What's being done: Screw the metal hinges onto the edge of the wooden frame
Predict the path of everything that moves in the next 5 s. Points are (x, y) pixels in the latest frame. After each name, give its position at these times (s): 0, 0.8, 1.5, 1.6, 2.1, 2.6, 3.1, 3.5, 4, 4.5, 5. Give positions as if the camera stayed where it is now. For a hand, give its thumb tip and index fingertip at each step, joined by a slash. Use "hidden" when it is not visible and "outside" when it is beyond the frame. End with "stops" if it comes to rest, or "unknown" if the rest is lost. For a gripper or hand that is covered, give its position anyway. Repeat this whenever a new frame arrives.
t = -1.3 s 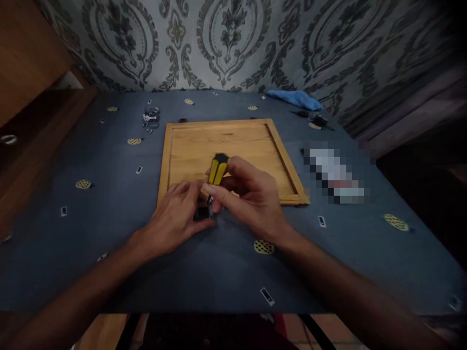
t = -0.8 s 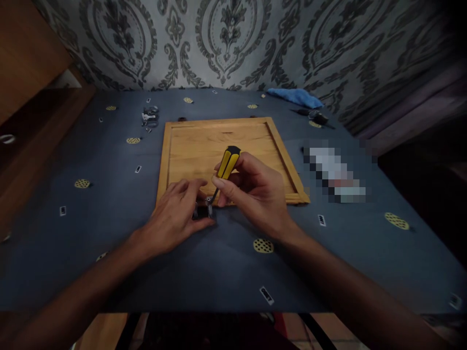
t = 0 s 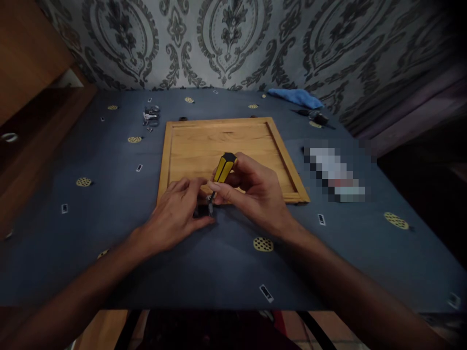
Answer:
yellow and black screwdriver: (222, 174) (224, 170) (226, 172) (226, 172) (221, 176) (227, 175) (239, 164) (230, 169) (210, 171) (210, 172) (228, 173)
left hand: (211, 216)/(209, 192) (205, 192)/(210, 187) (211, 215)/(214, 189) (211, 213)/(214, 187) (209, 212)/(201, 204) (211, 214)/(210, 192) (209, 216)/(210, 186) (210, 216)/(209, 192) (212, 215)/(209, 193) (211, 215)/(212, 191) (211, 215)/(211, 189)
right hand: (203, 186)/(221, 181) (204, 186)/(226, 181) (206, 184)/(229, 183) (205, 184)/(228, 183) (208, 188)/(214, 181) (212, 184)/(231, 191) (216, 171)/(237, 175) (210, 177)/(234, 181) (195, 183)/(203, 173) (191, 180)/(202, 175) (205, 178)/(217, 176)

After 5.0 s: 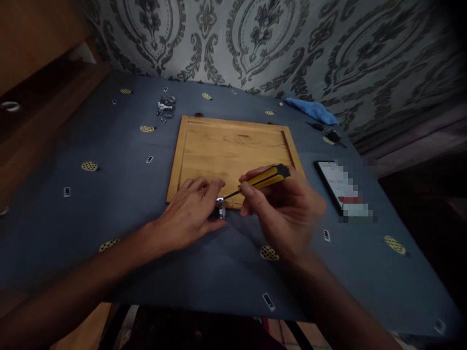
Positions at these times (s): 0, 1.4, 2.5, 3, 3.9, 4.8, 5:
yellow and black screwdriver: (259, 181) (248, 183) (259, 181) (251, 186) (270, 180) (252, 186) (253, 190)
right hand: (233, 182)/(245, 182) (221, 188)/(240, 190) (237, 184)/(246, 188) (233, 195)/(245, 206) (247, 177)/(256, 185) (234, 194)/(239, 199) (229, 197)/(242, 200)

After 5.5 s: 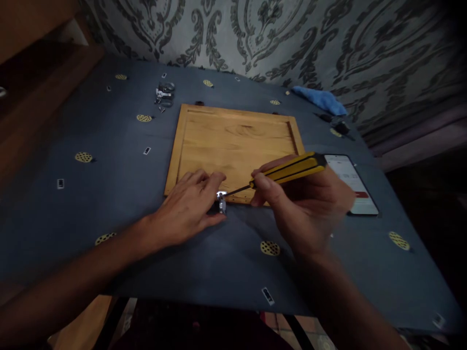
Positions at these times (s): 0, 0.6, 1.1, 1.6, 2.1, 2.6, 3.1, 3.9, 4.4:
yellow and black screwdriver: (279, 173) (264, 178) (262, 177) (262, 176) (264, 181) (273, 181) (265, 181) (271, 178) (266, 179)
right hand: (248, 173)/(259, 179) (233, 183)/(248, 185) (240, 181)/(242, 182) (240, 182)/(241, 176) (231, 186)/(253, 188) (241, 180)/(253, 176) (237, 184)/(245, 180) (249, 177)/(258, 183) (240, 182)/(257, 188)

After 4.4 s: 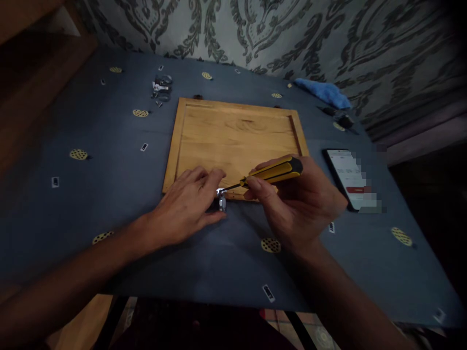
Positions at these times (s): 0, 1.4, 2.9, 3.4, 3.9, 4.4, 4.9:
yellow and black screwdriver: (267, 175) (263, 175) (267, 179) (268, 180) (268, 181) (261, 181) (264, 186)
right hand: (239, 178)/(257, 185) (246, 177)/(245, 178) (246, 179)/(244, 180) unknown

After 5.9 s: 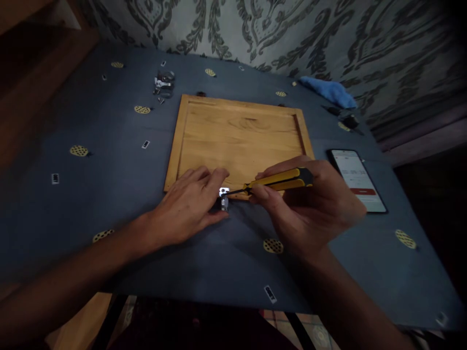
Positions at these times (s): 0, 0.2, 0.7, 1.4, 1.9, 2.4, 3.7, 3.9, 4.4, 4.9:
yellow and black screwdriver: (274, 182) (274, 181) (268, 183) (273, 192) (276, 190) (268, 185) (288, 179) (278, 181) (273, 182) (270, 183)
right hand: (247, 181)/(261, 187) (247, 181)/(254, 167) (241, 185)/(246, 179) (247, 192)/(253, 183) (244, 188)/(253, 179) (239, 190)/(243, 173) (254, 181)/(263, 177) (247, 184)/(254, 177) (242, 184)/(250, 179) (238, 188)/(248, 184)

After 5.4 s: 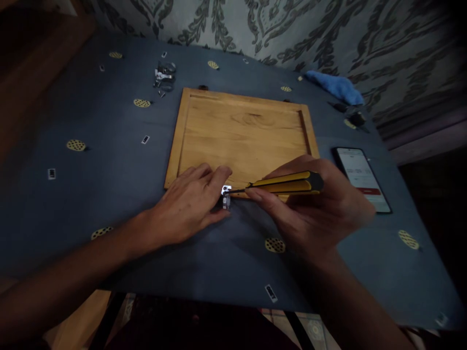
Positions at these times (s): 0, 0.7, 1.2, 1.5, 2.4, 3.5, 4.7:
yellow and black screwdriver: (279, 185) (290, 183) (281, 184) (283, 181) (277, 185) (298, 180) (280, 184)
right hand: (240, 184)/(267, 192) (247, 175)/(275, 187) (239, 181)/(265, 190) (242, 181)/(257, 174) (238, 190)/(250, 181) (256, 178)/(263, 177) (250, 184)/(250, 182)

